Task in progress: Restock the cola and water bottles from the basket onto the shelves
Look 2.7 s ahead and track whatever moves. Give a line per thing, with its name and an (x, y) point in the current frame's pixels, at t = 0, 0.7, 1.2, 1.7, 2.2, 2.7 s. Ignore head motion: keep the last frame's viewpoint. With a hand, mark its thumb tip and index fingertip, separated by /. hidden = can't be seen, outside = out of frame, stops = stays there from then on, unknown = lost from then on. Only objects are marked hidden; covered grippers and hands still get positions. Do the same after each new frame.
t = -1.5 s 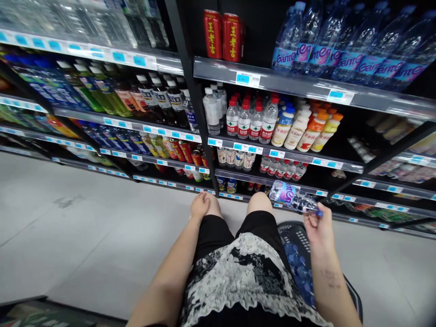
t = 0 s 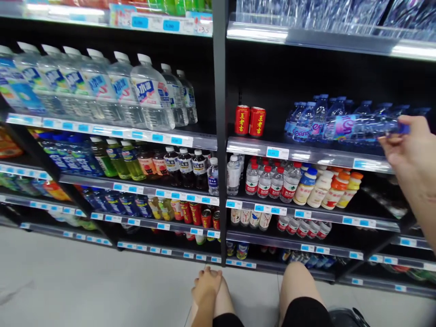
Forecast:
blue Ganten water bottle: (363, 128) (318, 125) (301, 126) (300, 130) stops
blue Ganten water bottle: (294, 122) (294, 122) (294, 122) (281, 121) stops
left hand: (217, 270)/(210, 268) (216, 269)/(210, 267) (216, 269)/(210, 268) (221, 267)/(217, 264) (220, 266)/(217, 263) (224, 264)/(221, 260)
right hand: (392, 118)/(380, 112) (317, 107)/(322, 95) (298, 119)/(304, 98) (280, 109)/(279, 99) (276, 108)/(283, 102) (268, 107)/(276, 104)

